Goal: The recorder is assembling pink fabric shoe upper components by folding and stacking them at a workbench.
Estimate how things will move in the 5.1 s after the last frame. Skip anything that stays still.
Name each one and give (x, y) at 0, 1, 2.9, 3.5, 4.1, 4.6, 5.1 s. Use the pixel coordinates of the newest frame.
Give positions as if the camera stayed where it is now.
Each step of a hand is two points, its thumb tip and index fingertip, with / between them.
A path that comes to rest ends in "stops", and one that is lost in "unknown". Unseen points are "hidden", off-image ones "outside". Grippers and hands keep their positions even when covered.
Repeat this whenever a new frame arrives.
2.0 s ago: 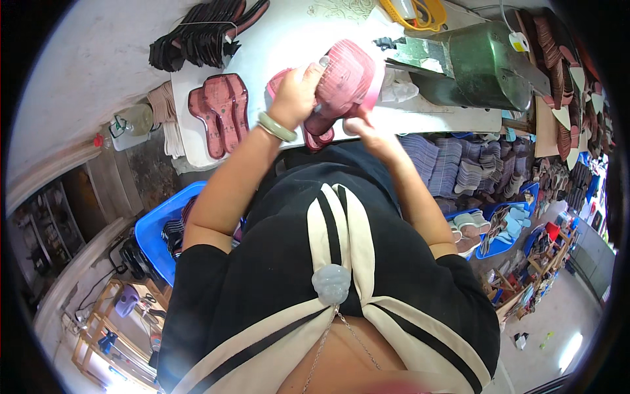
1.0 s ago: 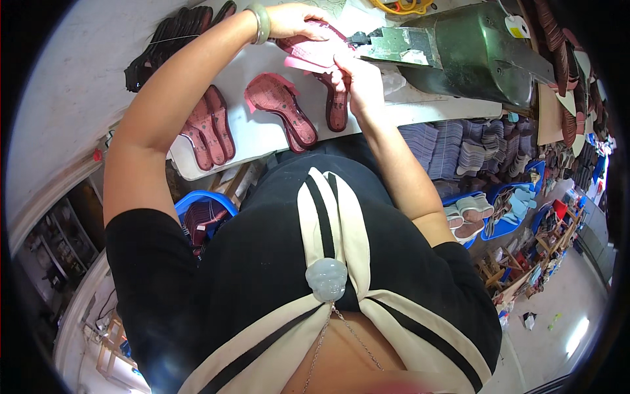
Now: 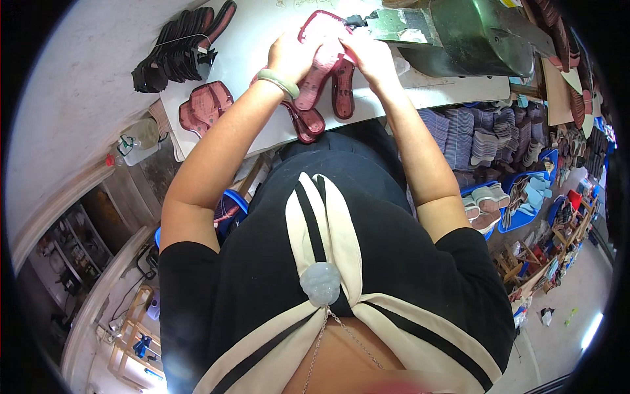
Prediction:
pink slipper with maroon trim: (319, 57) (289, 90) (210, 109) stops
pink slipper with maroon trim: (308, 118) (308, 118) (270, 64) (305, 76) (321, 34) (318, 47) (320, 47)
left hand: (321, 38)/(308, 24) (274, 74)/(264, 77) (219, 77)/(238, 68) (312, 49)/(313, 52) (325, 25)/(335, 17) (321, 37)/(322, 26) (320, 35)/(308, 24)
right hand: (339, 47)/(338, 44) (299, 78)/(293, 73) (277, 113)/(298, 76) (336, 82)/(330, 92) (338, 45)/(331, 52) (346, 37)/(346, 47) (338, 43)/(338, 52)

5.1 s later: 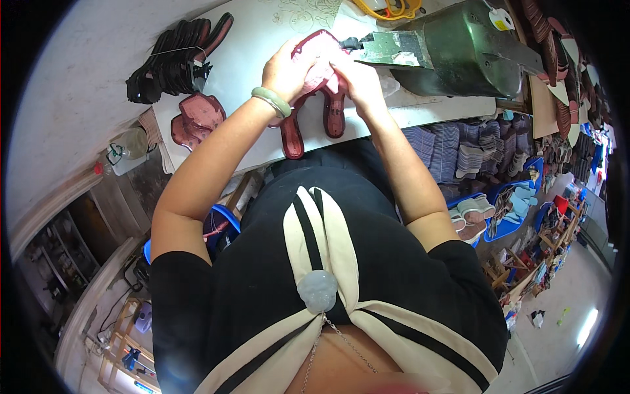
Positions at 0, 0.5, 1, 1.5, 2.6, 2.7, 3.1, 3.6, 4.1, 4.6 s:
pink slipper with maroon trim: (315, 67) (327, 78) (295, 98) (237, 111) (214, 130) stops
pink slipper with maroon trim: (291, 130) (291, 130) (291, 130) (286, 112) (292, 111) (304, 107) (312, 117) (319, 59) (310, 64) (309, 70)
left hand: (316, 55)/(304, 44) (327, 54)/(299, 51) (283, 66)/(282, 67) (235, 104)/(209, 101) (242, 92)/(289, 76) (258, 92)/(290, 81) (312, 94)/(315, 89) (329, 47)/(337, 40) (316, 54)/(317, 48) (316, 53)/(307, 39)
right hand: (333, 64)/(333, 74) (339, 87)/(336, 89) (327, 77)/(310, 84) (277, 112)/(273, 116) (298, 145)/(292, 142) (297, 148)/(295, 144) (361, 99)/(333, 103) (334, 70)/(325, 79) (337, 59)/(336, 72) (328, 69)/(328, 78)

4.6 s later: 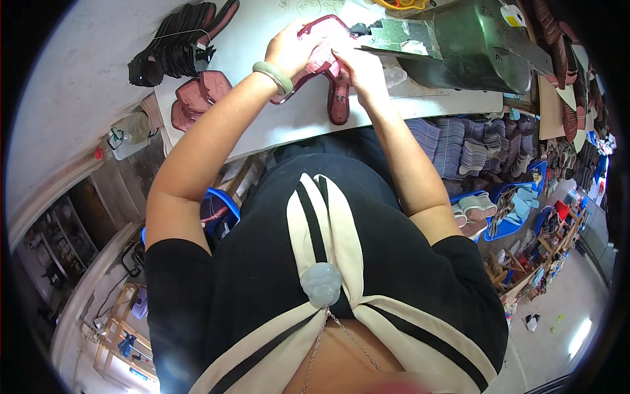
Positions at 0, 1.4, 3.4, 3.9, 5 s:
pink slipper with maroon trim: (315, 54) (279, 99) (216, 113) stops
pink slipper with maroon trim: (339, 97) (339, 97) (317, 84) (285, 87) (299, 98)
pink slipper with maroon trim: hidden hidden (268, 98) (282, 108) (282, 108)
left hand: (323, 37)/(315, 24) (272, 69)/(254, 66) (273, 112)/(278, 109) (262, 76)/(280, 63) (281, 78)/(286, 89)
right hand: (335, 53)/(335, 63) (303, 73)/(297, 69) (322, 102)/(334, 86) (309, 96)/(297, 78) (341, 71)/(333, 77)

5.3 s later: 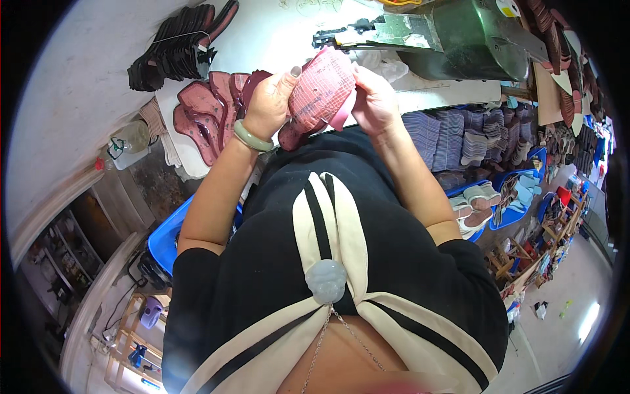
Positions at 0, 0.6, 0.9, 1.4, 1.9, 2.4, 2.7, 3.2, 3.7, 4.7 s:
pink slipper with maroon trim: (319, 95) (332, 46) (327, 35) (323, 40) (323, 45) (330, 58) (339, 59) (314, 71) (339, 90) (288, 95)
pink slipper with maroon trim: (256, 89) (256, 89) (256, 89) (256, 89) (256, 89) (256, 89) (256, 89) (256, 89) (278, 104) (241, 102)
left hand: (297, 70)/(307, 81) (333, 36)/(333, 22) (336, 24)/(346, 19) (339, 32)/(350, 23) (327, 37)/(322, 26) (332, 41)/(316, 32) (337, 35)/(309, 33) (300, 49)/(292, 47) (311, 98)/(311, 101) (249, 117)/(247, 105)
right hand: (356, 64)/(341, 64) (337, 61)/(330, 72) (339, 48)/(333, 55) (345, 45)/(343, 54) (335, 54)/(341, 65) (345, 66)/(343, 66) (350, 68)/(345, 70) (346, 55)/(323, 61) (343, 78)/(341, 81) (295, 102)/(289, 90)

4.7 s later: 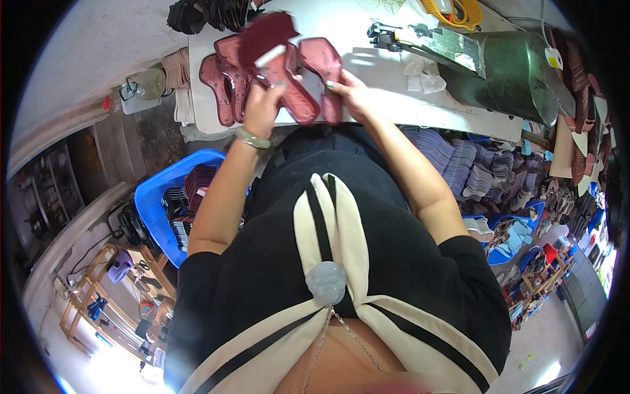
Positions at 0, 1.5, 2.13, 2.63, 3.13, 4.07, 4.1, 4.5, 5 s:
pink slipper with maroon trim: (325, 75) (307, 62) (313, 67) stops
pink slipper with maroon trim: (278, 67) (409, 52) (410, 67) (386, 68) (388, 27) (384, 32) (384, 32) (378, 41) (392, 56)
left hand: (282, 83)/(282, 71) (299, 90)/(284, 82) (390, 61)/(395, 60) (379, 62)/(399, 46) (398, 26)/(400, 19) (385, 26)/(381, 16) (384, 26)/(380, 16) (384, 26)/(371, 11) (393, 36)/(370, 22)
right hand: (328, 84)/(325, 71) (404, 95)/(398, 77) (388, 90)/(382, 85) (412, 80)/(396, 83) (392, 44)/(382, 50) (388, 47)/(383, 54) (388, 46)/(385, 54) (397, 40)/(391, 41) (395, 73)/(390, 73)

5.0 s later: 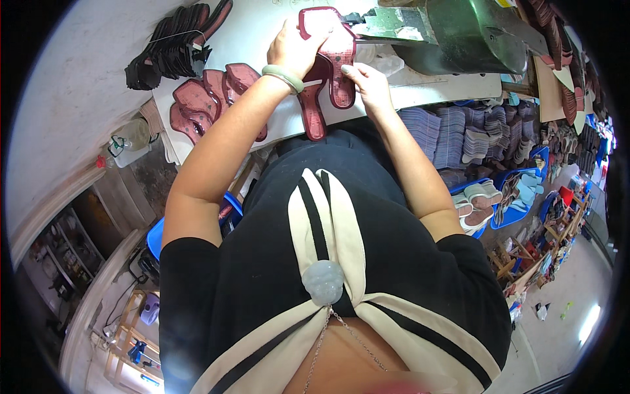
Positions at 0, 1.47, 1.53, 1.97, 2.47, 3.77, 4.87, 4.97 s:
pink slipper with maroon trim: (333, 55) (244, 107) (246, 99) stops
pink slipper with maroon trim: (311, 100) (290, 77) (291, 83) (295, 71) (313, 64) (311, 43) (328, 54) (329, 55)
left hand: (330, 34)/(305, 27) (227, 82)/(229, 78) (223, 83)/(235, 77) (253, 64)/(276, 62) (314, 53)/(319, 35) (324, 31)/(320, 21) (322, 26)/(296, 24) (320, 24)/(293, 25)
right hand: (343, 69)/(340, 70) (293, 111)/(289, 94) (288, 113)/(282, 101) (282, 113)/(282, 99) (330, 76)/(325, 88) (338, 42)/(337, 53) (339, 60)/(336, 61) (341, 56)/(336, 58)

